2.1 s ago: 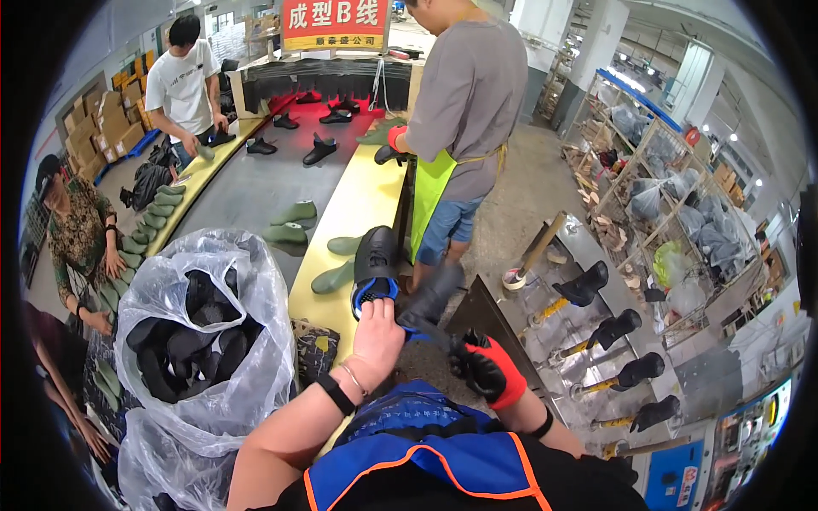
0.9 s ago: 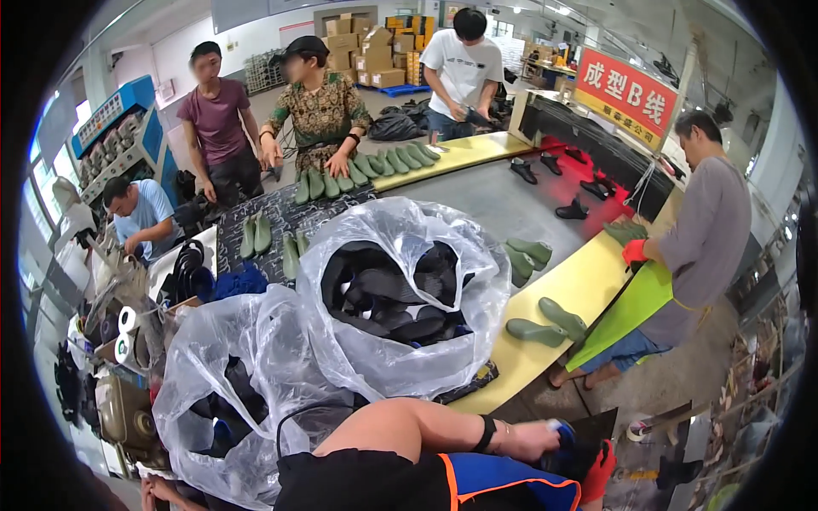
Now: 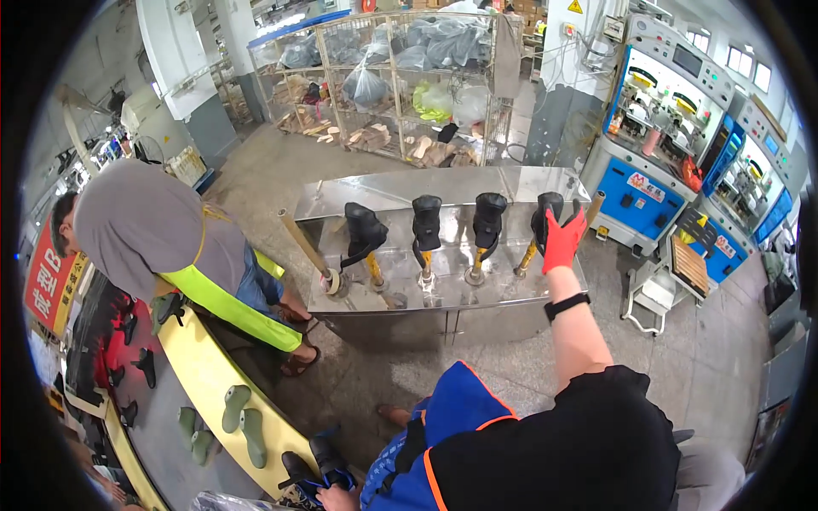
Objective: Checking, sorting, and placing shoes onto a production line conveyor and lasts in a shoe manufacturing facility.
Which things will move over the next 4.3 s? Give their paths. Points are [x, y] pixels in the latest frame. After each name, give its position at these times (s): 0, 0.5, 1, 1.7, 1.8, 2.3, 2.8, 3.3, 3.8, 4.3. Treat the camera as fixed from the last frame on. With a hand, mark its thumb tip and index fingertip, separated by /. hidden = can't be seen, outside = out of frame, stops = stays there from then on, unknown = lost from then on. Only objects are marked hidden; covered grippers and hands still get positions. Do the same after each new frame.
black shoe with blue lining: [302, 475] [308, 487] [321, 483] [325, 467] [328, 463] [322, 464] [335, 444] [338, 438] [354, 392] [325, 406]
black shoe with blue lining: [331, 462] [331, 468] [338, 480] [340, 470] [341, 466] [338, 472] [344, 444] [352, 436] [402, 400] [362, 407]
black shoe with blue lining: [547, 218] [543, 213] [504, 211] [207, 434] [184, 438] [230, 468] stops
black shoe with blue lining: [488, 220] [488, 220] [474, 157] [157, 443] [138, 478] [164, 491] stops
left hand: [338, 487]/[336, 490] [364, 493]/[345, 492] [380, 489]/[364, 490] [369, 480]/[367, 479] [368, 477]/[365, 476] [367, 479]/[367, 479] [375, 447]/[367, 443] [380, 443]/[375, 440] [401, 446]/[399, 430] [391, 445]/[375, 433]
right hand: [550, 212]/[575, 202] [551, 176]/[570, 149] [494, 155]/[506, 133] [168, 417]/[159, 401] [152, 417]/[141, 397] [287, 421]/[281, 413] [377, 424]/[337, 403] [380, 417]/[353, 401] [414, 386]/[389, 370] [384, 401]/[363, 367]

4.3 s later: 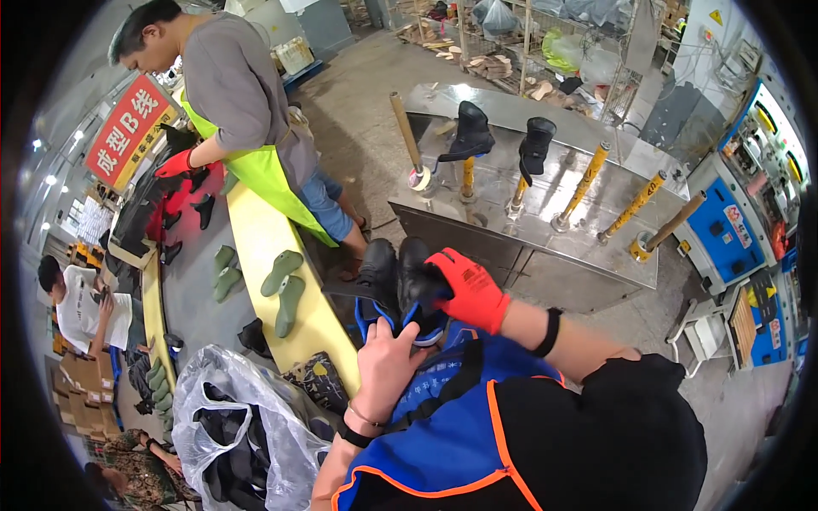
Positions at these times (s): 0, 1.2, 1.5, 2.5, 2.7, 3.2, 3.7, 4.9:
black shoe with blue lining: [376, 287] [416, 337] [410, 334] [413, 327] [436, 279] [603, 166] hidden hidden
black shoe with blue lining: [421, 289] [688, 171] [641, 181] [644, 191] stops
left hand: [423, 351]/[413, 332] [409, 366]/[390, 329] [411, 364]/[397, 346] [429, 361]/[431, 360] [423, 354]/[423, 353] [404, 344]/[399, 336] [343, 367]/[330, 366] outside
right hand: [436, 302]/[431, 259] [672, 195]/[681, 179] [622, 212]/[621, 197] [412, 336]/[400, 293] [448, 269]/[442, 252] [595, 195]/[593, 178] [398, 285]/[384, 267] [277, 396]/[263, 401]

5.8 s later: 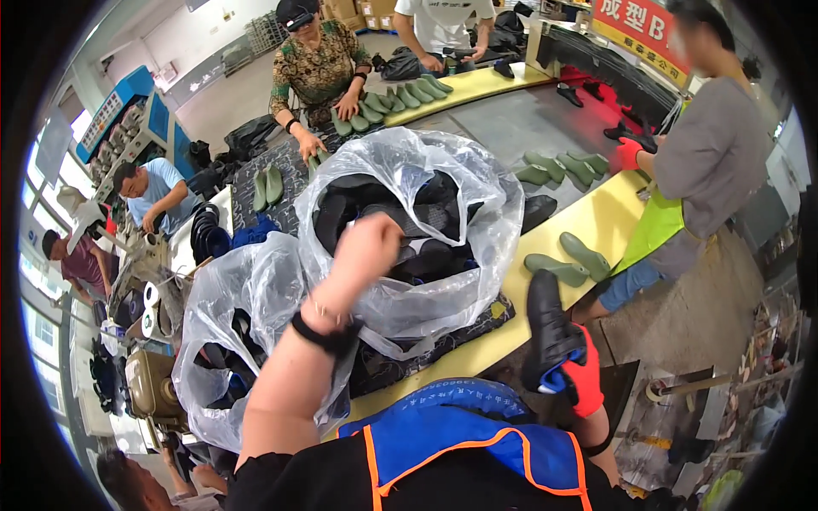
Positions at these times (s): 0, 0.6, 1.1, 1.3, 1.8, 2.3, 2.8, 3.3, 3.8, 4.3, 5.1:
black shoe with blue lining: [662, 500] [662, 500] [662, 500] [662, 500] [662, 500] [662, 500] [662, 500] [662, 498] [701, 492] [675, 461] [573, 189]
black shoe with blue lining: [690, 450] [690, 450] [690, 450] [690, 450] [690, 450] [690, 450] [690, 450] [690, 450] [690, 450] [703, 451] [528, 101]
black shoe with blue lining: [551, 332] [567, 325] [574, 305] [578, 316] [599, 347] [602, 384] [572, 402] [514, 330] [509, 332] [511, 342] [509, 341]
black shoe with blue lining: hidden [383, 232] [347, 239] [488, 293] [552, 309] [554, 350] [540, 353] [490, 294] [487, 296] [487, 311] [493, 318]
left hand: [395, 235]/[395, 241] [371, 262]/[362, 237] [325, 270]/[312, 242] [451, 351]/[450, 274] [540, 378]/[547, 361] [527, 379]/[532, 373] [516, 377]/[523, 379] [469, 333]/[475, 318] [476, 325]/[471, 310] [465, 351]/[472, 341] [486, 345]/[475, 329]
right hand: [556, 358]/[563, 326] [568, 353]/[575, 331] [558, 341]/[574, 321] [554, 347]/[572, 331] [563, 365]/[575, 358] [607, 356]/[612, 344] [573, 359]/[586, 353] [673, 499]/outside unknown

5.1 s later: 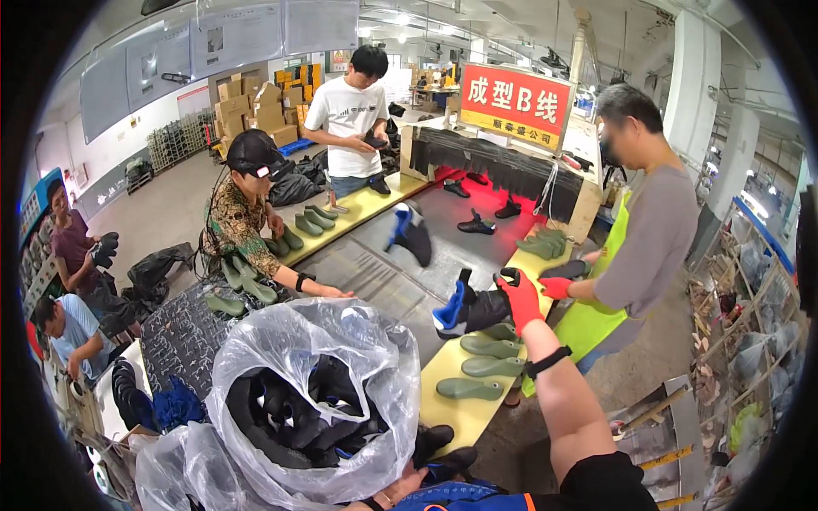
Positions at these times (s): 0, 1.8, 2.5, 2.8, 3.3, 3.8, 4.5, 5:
black shoe with blue lining: [473, 309] [443, 302] stops
black shoe with blue lining: [412, 234] [395, 252] stops
black shoe with blue lining: [451, 464] outside [687, 504] [669, 510] stops
black shoe with blue lining: [429, 443] [483, 465] [435, 440] [480, 467] [528, 476] [606, 477] [681, 461] hidden
left hand: [431, 468]/[416, 456] [423, 462]/[437, 448] [412, 463]/[409, 451] [458, 485]/[456, 465] [496, 507]/[507, 489] [478, 505]/[492, 489] [474, 505]/[471, 493] outside
right hand: [501, 281]/[509, 275] [636, 485]/[659, 477] [648, 510]/[669, 500] [540, 490]/[556, 475] [524, 473]/[541, 453] [616, 476]/[627, 467] [604, 418]/[610, 407] [595, 405]/[611, 394]

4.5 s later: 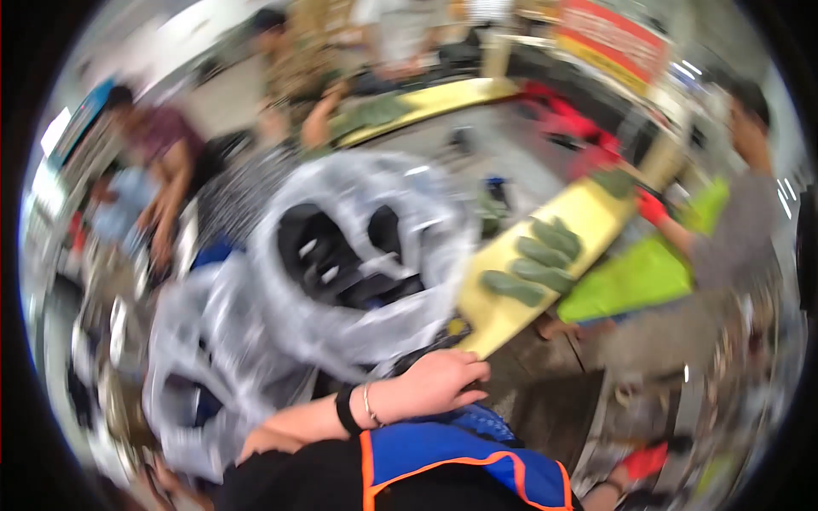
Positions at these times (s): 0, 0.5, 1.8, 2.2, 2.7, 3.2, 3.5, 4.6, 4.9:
black shoe with blue lining: hidden hidden [389, 314] [469, 394] [519, 380] [510, 385] [525, 398] [545, 374] [540, 397]
black shoe with blue lining: hidden hidden hidden hidden hidden hidden [288, 288] [526, 335] [515, 352]
left hand: [477, 396]/[478, 381] [189, 378]/[189, 383] [379, 396]/[341, 364] [458, 399]/[438, 381] [346, 228]/[360, 213] [337, 242]/[344, 221] [283, 306]/[278, 273] [512, 392]/[511, 385] [498, 392]/[500, 385]
right hand: [620, 364]/[629, 356] [618, 342]/[635, 336] [501, 377]/[509, 354] [459, 416]/[473, 380] [532, 365]/[531, 364] [538, 368]/[529, 371] [543, 380]/[536, 380] [539, 402]/[535, 398] [553, 408]/[550, 403]

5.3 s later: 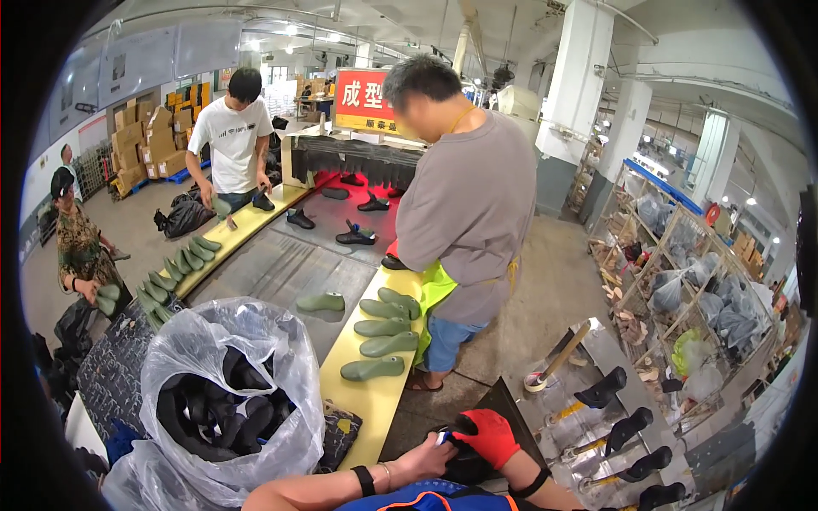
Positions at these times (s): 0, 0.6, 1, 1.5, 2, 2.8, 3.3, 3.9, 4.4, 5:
black shoe with blue lining: [648, 465] [648, 465] [648, 465] [648, 465] [655, 460] [470, 395] [235, 254] [232, 270] stops
black shoe with blue lining: [661, 497] [661, 497] [661, 497] [665, 492] [621, 494] [505, 426] [349, 278] [319, 317] stops
black shoe with blue lining: [470, 454] [453, 443] [343, 432] [337, 425] [344, 433] [366, 436] [370, 434] [363, 438] [405, 433] [438, 444]
black shoe with blue lining: [441, 447] [423, 420] [321, 412] [317, 404] [321, 414] [346, 424] [352, 418] [340, 424] [372, 426] [403, 420]
left hand: [435, 466]/[434, 460] [400, 455]/[398, 451] [330, 452]/[324, 449] [323, 446]/[320, 442] [339, 463]/[328, 443] [364, 475]/[351, 462] [359, 450]/[350, 441] [361, 478]/[345, 461] [416, 469]/[391, 454] [422, 476]/[422, 458]
right hand: [455, 435]/[462, 415] [481, 442]/[488, 430] [662, 460]/[666, 471] [678, 489]/[689, 493] [647, 465]/[673, 460] [478, 388]/[484, 367] [375, 270]/[385, 268] [457, 440]/[459, 436] [447, 452]/[453, 429] [443, 437]/[449, 419]

